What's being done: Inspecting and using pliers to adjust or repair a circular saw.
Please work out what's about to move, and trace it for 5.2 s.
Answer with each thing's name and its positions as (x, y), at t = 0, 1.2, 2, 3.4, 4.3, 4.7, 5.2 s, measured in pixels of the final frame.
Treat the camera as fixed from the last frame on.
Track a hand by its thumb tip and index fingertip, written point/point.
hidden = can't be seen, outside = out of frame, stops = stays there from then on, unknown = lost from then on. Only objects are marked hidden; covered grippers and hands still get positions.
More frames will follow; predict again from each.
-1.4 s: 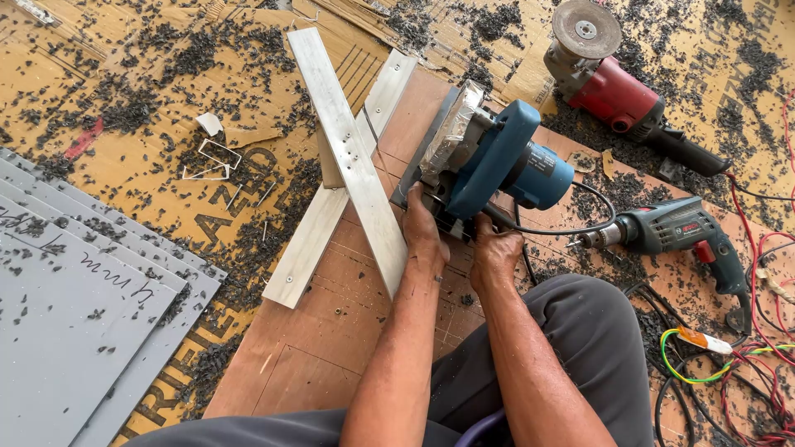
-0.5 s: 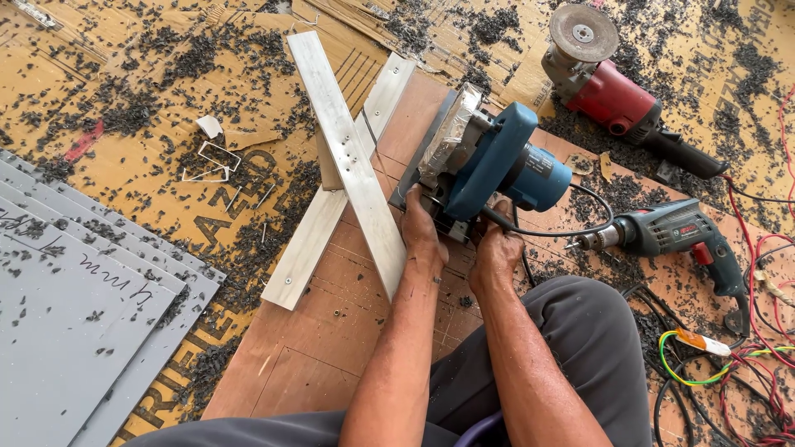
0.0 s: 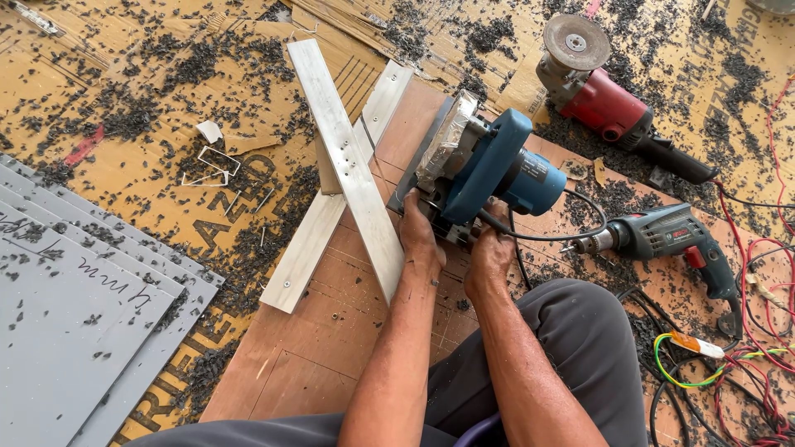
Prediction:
right hand: (502, 209)/(480, 212) (506, 211)/(479, 220) (471, 216)/(483, 219) (472, 207)/(494, 213) (473, 208)/(500, 207) (473, 207)/(500, 209) (466, 205)/(498, 211)

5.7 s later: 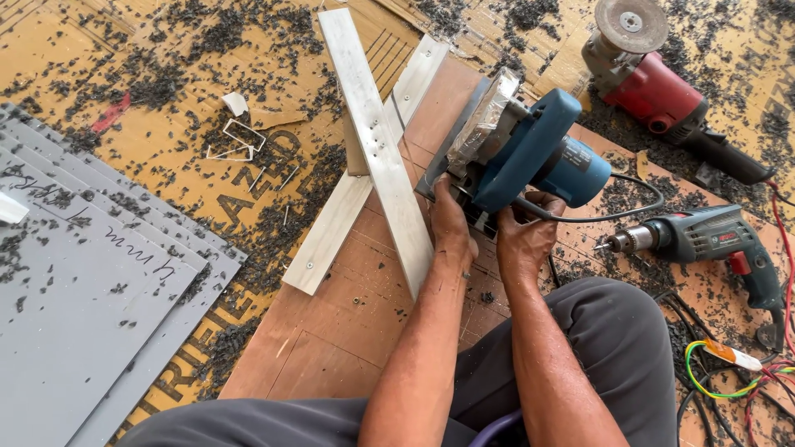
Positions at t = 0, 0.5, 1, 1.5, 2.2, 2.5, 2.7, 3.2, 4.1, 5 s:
blue circular saw: (522, 149) (525, 147) (534, 135) (520, 147) (524, 146) (524, 153) (521, 147) (528, 152) (530, 151) (532, 147)
purple-handled pliers: (494, 431) (494, 431) (494, 431) (494, 431) (514, 439) (522, 443) outside (564, 321) (561, 223) (557, 228)
left hand: (443, 176)/(452, 181) (449, 173)/(451, 180) (447, 165)/(456, 166) (444, 171)/(450, 167) (465, 170)/(464, 177) (477, 184)/(481, 186) (478, 177)/(478, 183) (483, 182)/(479, 188) (482, 183)/(478, 182) (483, 182)/(488, 193)
right hand: (504, 202)/(534, 200) (505, 195)/(533, 198) (388, 275)/(384, 262) (356, 276)/(358, 281) outside outside/(562, 419) outside/(670, 424) (559, 335)/(542, 322) (571, 232)/(581, 205) (568, 243)/(581, 215)

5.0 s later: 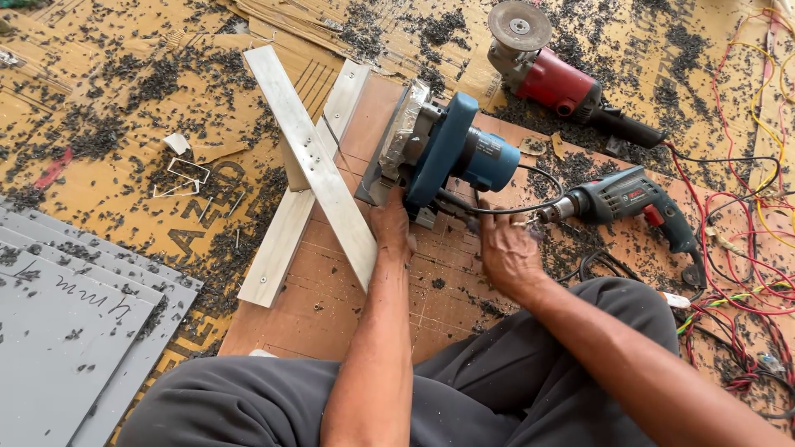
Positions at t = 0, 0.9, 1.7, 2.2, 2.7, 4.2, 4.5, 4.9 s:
left hand: (401, 187)/(408, 198) (401, 186)/(407, 199) (404, 185)/(406, 194) (401, 183)/(406, 191) (401, 184)/(406, 192) (403, 184)/(403, 181) (402, 184)/(409, 190) (403, 184)/(408, 187)

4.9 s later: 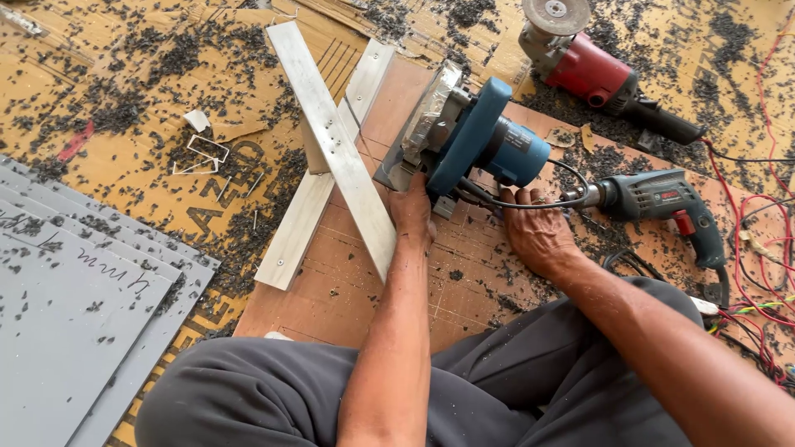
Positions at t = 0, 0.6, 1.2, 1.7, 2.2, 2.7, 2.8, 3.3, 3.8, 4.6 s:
purple-handled pliers: (496, 205) (472, 217) (491, 205) (486, 211) (469, 221) (488, 210) (486, 212) (495, 203) (488, 203) (465, 214)
right hand: (515, 214)/(513, 187) (492, 240)/(502, 219) (506, 215)/(507, 187) (495, 223)/(507, 206) (476, 241)/(489, 232) (515, 231)/(504, 203) (514, 238)/(499, 202) (513, 213)/(507, 182) (498, 208)/(504, 193) (477, 235)/(484, 230)

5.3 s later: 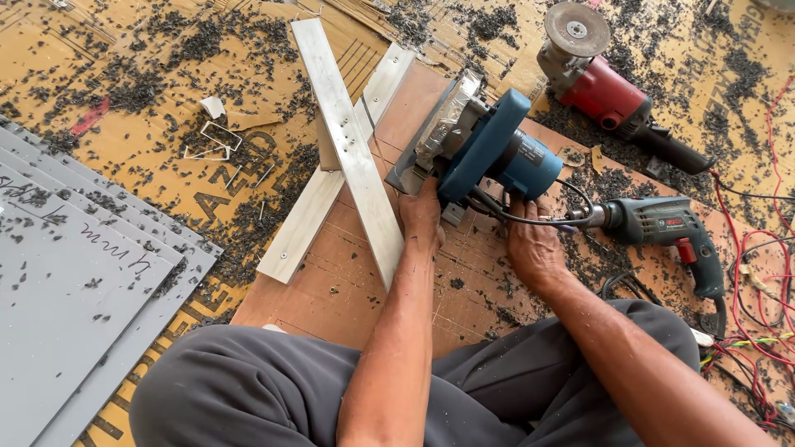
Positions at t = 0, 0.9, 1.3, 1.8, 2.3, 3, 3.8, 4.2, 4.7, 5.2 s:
blue circular saw: (476, 145) (477, 144) (479, 145) (478, 146) (480, 142) (478, 143) (481, 146) (481, 147) (485, 142) (492, 142)
purple-handled pliers: (503, 212) (495, 219) (480, 221) (493, 217) (499, 214) (497, 219) (486, 223) (515, 253) (533, 261) (533, 261)
left hand: (435, 180)/(435, 182) (433, 176)/(429, 184) (432, 176)/(431, 188) (430, 175)/(431, 183) (435, 174)/(436, 195) (433, 173)/(436, 186) (434, 177)/(424, 187) (432, 175)/(434, 193) (433, 170)/(420, 183) (450, 170)/(438, 182)
right hand: (514, 222)/(523, 196) (502, 225)/(513, 212) (501, 243)/(511, 222) (523, 235)/(516, 215) (517, 229)/(516, 197) (504, 229)/(512, 209) (496, 246)/(502, 229) (530, 262)/(518, 232) (340, 277)/(338, 268) (341, 270)/(346, 257)

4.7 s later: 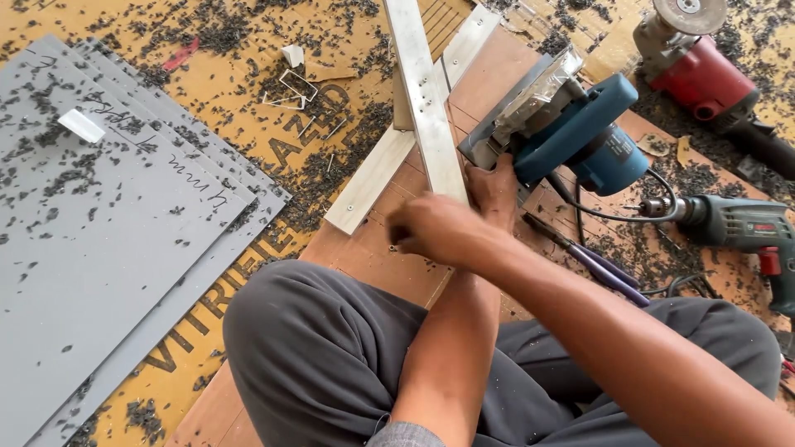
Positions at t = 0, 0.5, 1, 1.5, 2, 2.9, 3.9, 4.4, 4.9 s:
blue circular saw: (565, 129) (573, 130) (569, 140) (559, 151) stops
left hand: (503, 153)/(484, 165) (521, 155)/(505, 167) (515, 165)/(499, 176) (509, 171)/(507, 180) (507, 171)/(506, 176) (507, 174)/(506, 178) (504, 173)/(491, 182) stops
right hand: (400, 251)/(398, 241) (395, 244)/(401, 231) (553, 225)/(558, 224) (556, 202)/(554, 214) (551, 200)/(551, 188) (545, 197)/(543, 192) (549, 194)/(547, 191) (552, 194)/(554, 188) (553, 207)/(571, 181)

